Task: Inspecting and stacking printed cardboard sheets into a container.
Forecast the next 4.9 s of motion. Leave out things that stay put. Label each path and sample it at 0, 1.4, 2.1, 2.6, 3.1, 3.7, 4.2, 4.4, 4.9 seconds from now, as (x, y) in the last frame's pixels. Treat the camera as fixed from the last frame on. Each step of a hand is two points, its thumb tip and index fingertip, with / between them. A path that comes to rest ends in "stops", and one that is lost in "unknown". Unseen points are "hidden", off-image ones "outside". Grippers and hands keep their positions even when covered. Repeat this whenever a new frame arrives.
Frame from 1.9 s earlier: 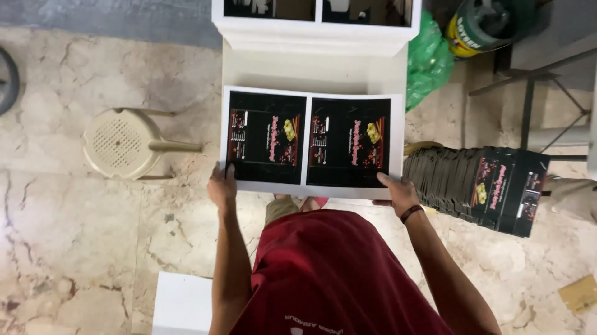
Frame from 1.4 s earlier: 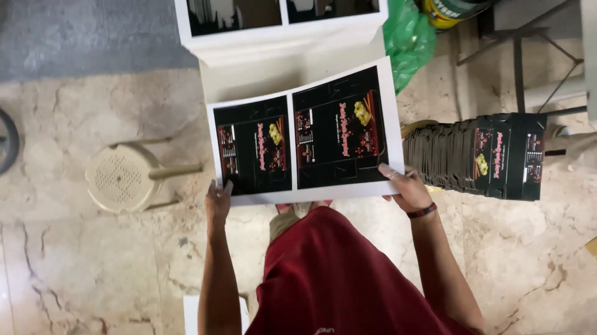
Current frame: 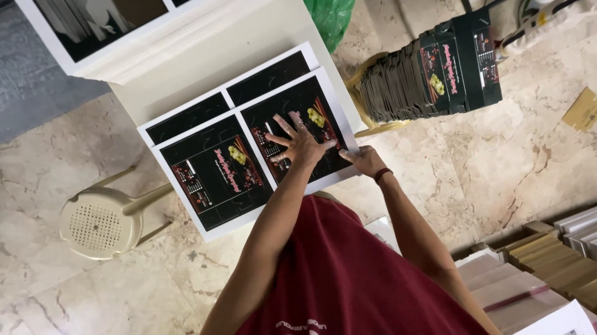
left hand: (334, 145)/(291, 116) (325, 149)/(316, 117) (287, 154)/(310, 132) (274, 165)/(311, 129) (304, 169)/(316, 128) (316, 171)/(329, 135) (317, 160)/(331, 137) (317, 159)/(336, 132) (320, 159)/(336, 129)
right hand: (339, 156)/(348, 159) (298, 117)/(317, 115) (375, 160)/(362, 160) (274, 192)/(274, 191) (294, 193)/(293, 192) (323, 169)/(317, 178) (321, 163)/(317, 172) stops

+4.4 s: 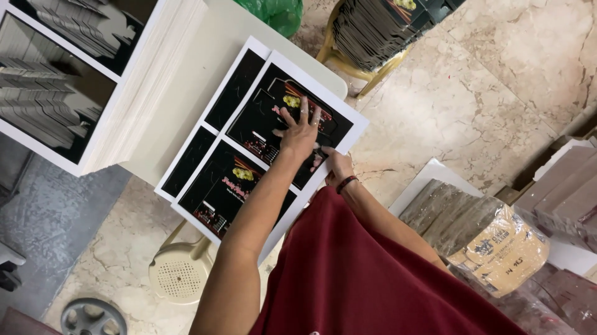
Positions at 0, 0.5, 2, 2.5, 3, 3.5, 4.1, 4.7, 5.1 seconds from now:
bunch of printed die-cut cardboard sheets: (261, 160) (261, 161) (258, 166) (259, 172) (264, 175) (263, 182) (268, 172) stops
left hand: (313, 144)/(318, 109) (315, 142)/(316, 106) (276, 184)/(290, 168) (201, 202)/(180, 188) (233, 236)/(217, 203) (261, 245)/(246, 202) (272, 232)/(265, 196) (290, 220)/(264, 184) (291, 215)/(265, 180)
right hand: (319, 147)/(325, 152) (317, 146)/(321, 155) (351, 124)/(349, 121) (280, 234)/(285, 229) (268, 251)/(270, 251) (263, 255)/(263, 260) (286, 229)/(292, 234) (287, 227)/(290, 227) (289, 223)/(291, 227)

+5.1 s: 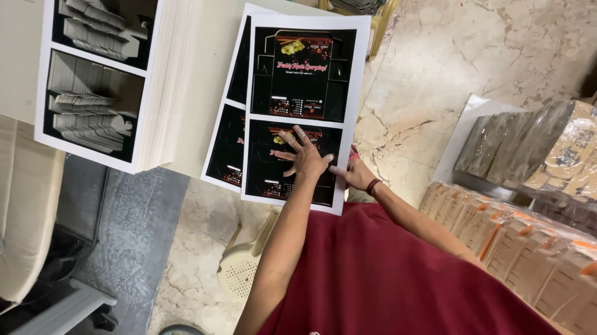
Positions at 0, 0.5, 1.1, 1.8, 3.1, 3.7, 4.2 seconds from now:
bunch of printed die-cut cardboard sheets: (298, 121) (294, 122) (293, 120) (291, 116) (300, 130) (333, 138) (260, 185)
left hand: (329, 158)/(293, 130) (314, 165)/(311, 136) (312, 170)/(309, 141) (314, 168)/(313, 140) (272, 107)/(264, 94) (285, 156)/(281, 136) (279, 227)/(279, 220)
right hand: (330, 170)/(334, 176) (324, 158)/(331, 158) (321, 161)/(341, 164) (308, 153)/(312, 144) (348, 127)/(350, 125) (397, 148)/(400, 149) (252, 190)/(252, 170)

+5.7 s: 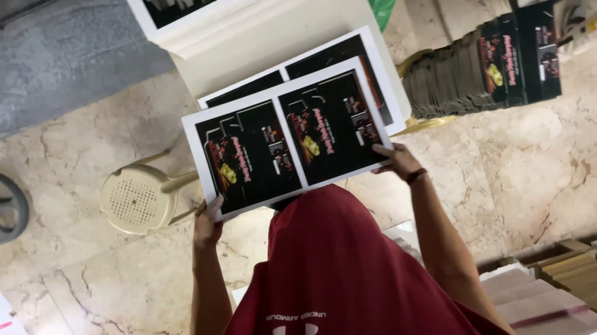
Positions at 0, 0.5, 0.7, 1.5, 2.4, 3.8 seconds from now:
bunch of printed die-cut cardboard sheets: (290, 140) (294, 122) (294, 122) (296, 127) (298, 133) (308, 136)
black printed box blank: (285, 204) (293, 188) (293, 188) (304, 181) (302, 184) (308, 172)
left hand: (221, 194)/(218, 189) (245, 192)/(207, 181) (252, 201)/(244, 170) (235, 183)/(242, 175) (233, 187)/(240, 174) (266, 181)/(271, 169)
right hand: (372, 144)/(373, 145) (359, 162)/(359, 161) (300, 192)/(300, 186) (318, 186)/(311, 181) (303, 210)/(316, 193) (283, 182)/(285, 178)

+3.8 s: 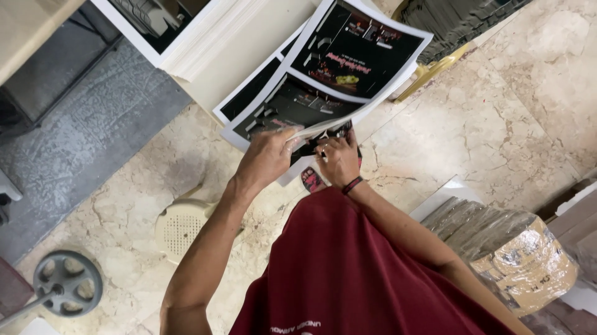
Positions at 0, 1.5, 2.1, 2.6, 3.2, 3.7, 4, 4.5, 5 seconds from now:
bunch of printed die-cut cardboard sheets: (326, 88) (314, 96) (314, 96) (314, 96) (316, 89) (306, 109) (309, 112) (310, 106) (309, 99)
black printed box blank: (338, 135) outside outside outside outside stops
right hand: (316, 152)/(317, 148) outside outside outside (485, 24)/(484, 28) (387, 83)/(386, 97) (392, 90)/(395, 106) (398, 86)/(414, 91) (405, 74)/(401, 102)

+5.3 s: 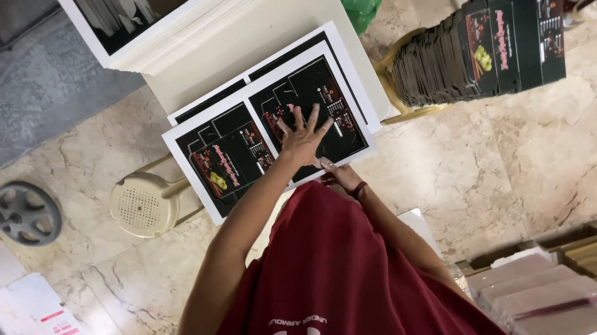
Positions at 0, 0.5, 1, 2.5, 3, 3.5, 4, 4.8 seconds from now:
bunch of printed die-cut cardboard sheets: (266, 140) (275, 143) (273, 140) (275, 135) (278, 136) (271, 147) (266, 136) (277, 137)
black printed box blank: hidden hidden hidden hidden hidden (316, 111) (409, 135) (539, 18)
left hand: (319, 165)/(330, 122) (322, 164)/(340, 126) (309, 160)/(344, 148) (330, 148)/(332, 125) (367, 162)/(360, 145) (361, 160)/(357, 149) (358, 160)/(352, 157) unknown
right hand: (318, 157)/(323, 169) (324, 163)/(327, 181) (324, 159)/(326, 175) (376, 137)/(374, 144) (372, 136)/(367, 140) (363, 124)/(362, 122) (444, 150)/(444, 142) (582, 44)/(574, 47)

